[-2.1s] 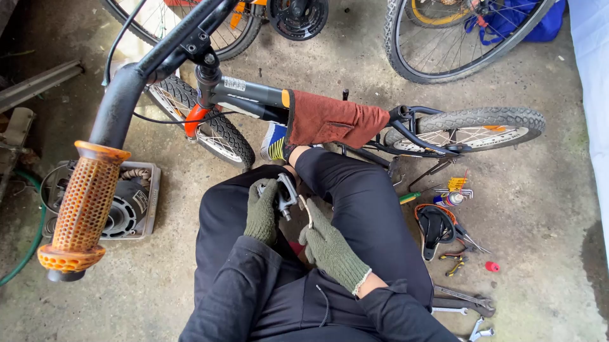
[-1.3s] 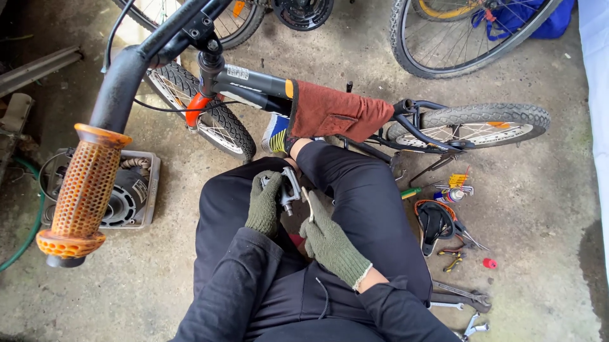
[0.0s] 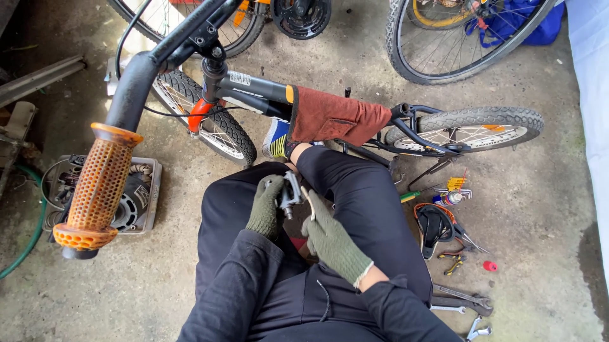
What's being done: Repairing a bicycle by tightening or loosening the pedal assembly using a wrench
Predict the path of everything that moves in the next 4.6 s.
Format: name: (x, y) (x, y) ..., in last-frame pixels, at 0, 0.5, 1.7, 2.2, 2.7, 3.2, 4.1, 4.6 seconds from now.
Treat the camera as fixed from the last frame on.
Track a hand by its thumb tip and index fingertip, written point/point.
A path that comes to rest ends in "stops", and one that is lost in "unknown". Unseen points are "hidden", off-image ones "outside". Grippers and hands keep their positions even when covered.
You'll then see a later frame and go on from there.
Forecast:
grey metal bicycle pedal: (289, 191) (299, 199) (283, 179) (282, 175) (287, 180) (285, 187) (293, 186) (299, 185)
white toothbrush: (309, 202) (317, 195) (298, 197) (307, 185) (305, 186) (313, 181) (324, 179) (304, 198)
left hand: (281, 179)/(276, 178) (297, 188)/(295, 186) (275, 181)/(289, 175) (281, 181)/(280, 180) (288, 191)/(299, 184) (287, 186)/(279, 180) (306, 191)/(296, 187) (298, 202)/(297, 185)
right hand: (310, 227)/(305, 194) (318, 219)/(316, 185) (307, 214)/(298, 210) (311, 203)/(312, 191) (314, 201)/(313, 191) (314, 195)/(317, 187) (323, 193)/(325, 186) (303, 210)/(309, 201)

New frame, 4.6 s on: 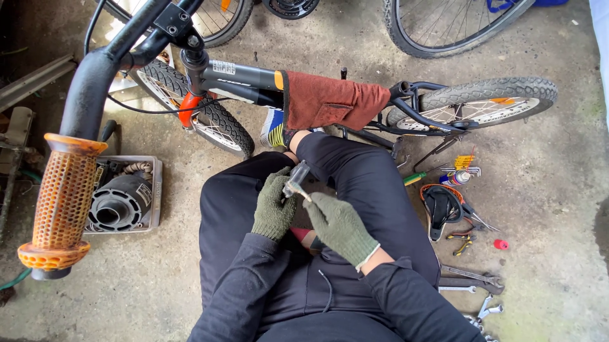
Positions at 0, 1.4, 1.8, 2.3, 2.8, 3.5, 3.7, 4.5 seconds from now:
grey metal bicycle pedal: (296, 179) (295, 179) (296, 179) (294, 180) (291, 177) (293, 178) (294, 178) (282, 179)
white toothbrush: (302, 192) (308, 184) (312, 177) (301, 196) (297, 197) (296, 194) (304, 182) (308, 175)
left hand: (296, 196)/(294, 178) (297, 189)/(295, 180) (297, 190)/(295, 182) (303, 190)/(295, 181) (296, 195)/(289, 174) (301, 187)/(284, 173) (305, 184)/(297, 174) (278, 173)/(278, 172)
right hand: (301, 204)/(306, 195) (309, 199)/(315, 190) (310, 192)/(317, 185) (295, 212)/(302, 204) (301, 213)/(303, 211) (302, 211)/(301, 205) (308, 197)/(310, 194) (312, 189)/(315, 180)

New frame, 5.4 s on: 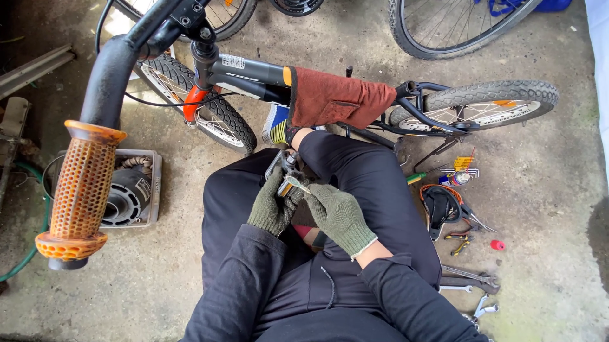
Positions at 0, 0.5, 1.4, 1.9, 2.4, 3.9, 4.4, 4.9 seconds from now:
grey metal bicycle pedal: (285, 176) (300, 185) (293, 187) (293, 188) (298, 190) (290, 187) (296, 203) (301, 200)
white toothbrush: (301, 186) (319, 178) (311, 183) (311, 189) (312, 181) (310, 189) (313, 185) (315, 176)
left hand: (274, 168)/(285, 164) (284, 171)/(284, 166) (287, 174)/(289, 174) (280, 168)/(285, 173) (284, 171)/(285, 175) (274, 173)/(285, 175) (295, 189)/(303, 175) (291, 179)/(303, 173)
right hand: (309, 198)/(309, 189) (305, 194)/(311, 181) (315, 203)/(312, 191) (312, 211)/(311, 208) (313, 201)/(313, 191) (306, 209)/(306, 198) (313, 192)/(323, 183) (320, 190)/(321, 179)

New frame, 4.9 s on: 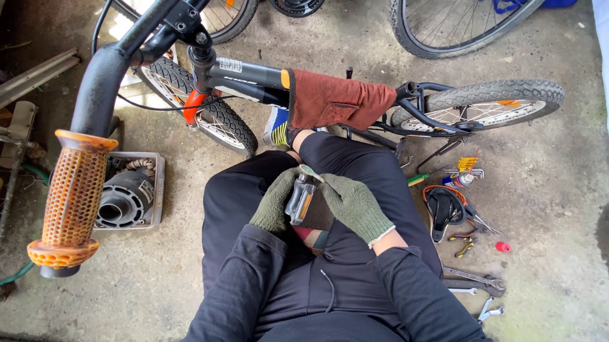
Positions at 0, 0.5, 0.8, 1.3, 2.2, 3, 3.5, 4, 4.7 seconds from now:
grey metal bicycle pedal: (301, 199) (295, 200) (295, 197) (291, 192) (306, 191) (298, 188) (296, 185) (298, 183) (329, 134)
white toothbrush: (314, 175) (311, 180) (310, 183) (308, 184) (324, 166) (307, 178) (306, 179) (310, 174) (395, 133)
left hand: (290, 178)/(302, 172) (285, 177)/(299, 171) (286, 178)/(299, 171) (276, 173)/(289, 165) (306, 188)/(305, 173) (303, 190)/(301, 176) (311, 188)/(301, 176) (309, 187)/(301, 178) (344, 140)/(331, 115)
right hand: (319, 189)/(320, 178) (321, 195)/(317, 182) (320, 199)/(314, 187) (317, 198)/(313, 188) (329, 180)/(329, 167) (320, 198)/(315, 181) (317, 188)/(318, 178) (319, 193)/(319, 177) (387, 150)/(387, 143)

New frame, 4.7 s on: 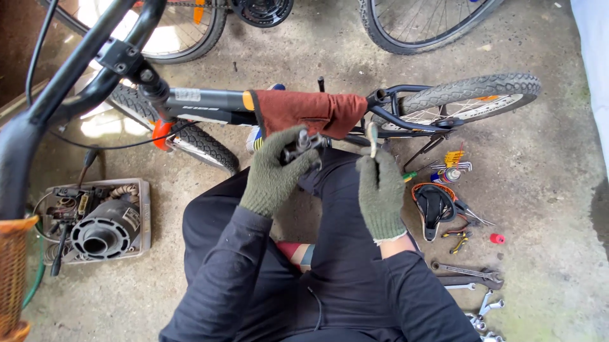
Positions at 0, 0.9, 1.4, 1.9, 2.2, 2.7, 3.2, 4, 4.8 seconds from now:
grey metal bicycle pedal: (304, 149) (297, 71) (287, 95) hidden hidden hidden hidden hidden hidden
white toothbrush: (373, 141) (344, 77) (347, 93) (311, 80) (315, 92) (321, 104) (324, 96) (325, 95) (322, 87)
small black bicycle with orange grips: (285, 112) (301, 105) (293, 127) (292, 140) (293, 142) (293, 145) (288, 138) (293, 144) (293, 146)
left hand: (320, 154)/(305, 129) (294, 74)/(296, 58) (282, 88)/(280, 76) (288, 123)/(280, 118) (289, 120)/(281, 117) (288, 99)/(307, 81) (300, 95)/(320, 94) (304, 107)/(311, 104) (311, 110)/(321, 89)
right hand: (367, 159)/(366, 151) (357, 93)/(369, 76) (346, 111)/(353, 103) (317, 89)/(319, 83) (321, 94)/(326, 101) (328, 107)/(332, 115) (330, 99)/(334, 109) (334, 99)/(343, 111) (334, 88)/(336, 90)

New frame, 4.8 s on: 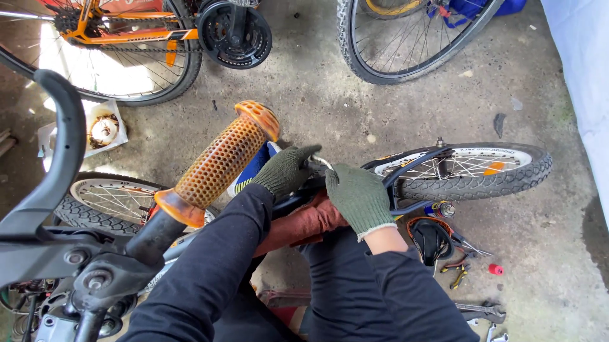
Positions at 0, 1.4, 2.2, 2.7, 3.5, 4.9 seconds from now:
white toothbrush: (323, 161) (312, 149) (324, 167) (332, 177) (341, 170) (315, 167)
left hand: (309, 172)/(318, 147) (308, 180)/(307, 168) (302, 178)/(299, 164) (293, 178)/(298, 164) (294, 178)/(299, 166) (301, 179)/(298, 163)
right hand: (336, 164)/(337, 162) (323, 160)/(324, 151) (334, 169)/(344, 175) (345, 173)/(340, 171) (355, 170)/(354, 166) (328, 170)/(330, 170)

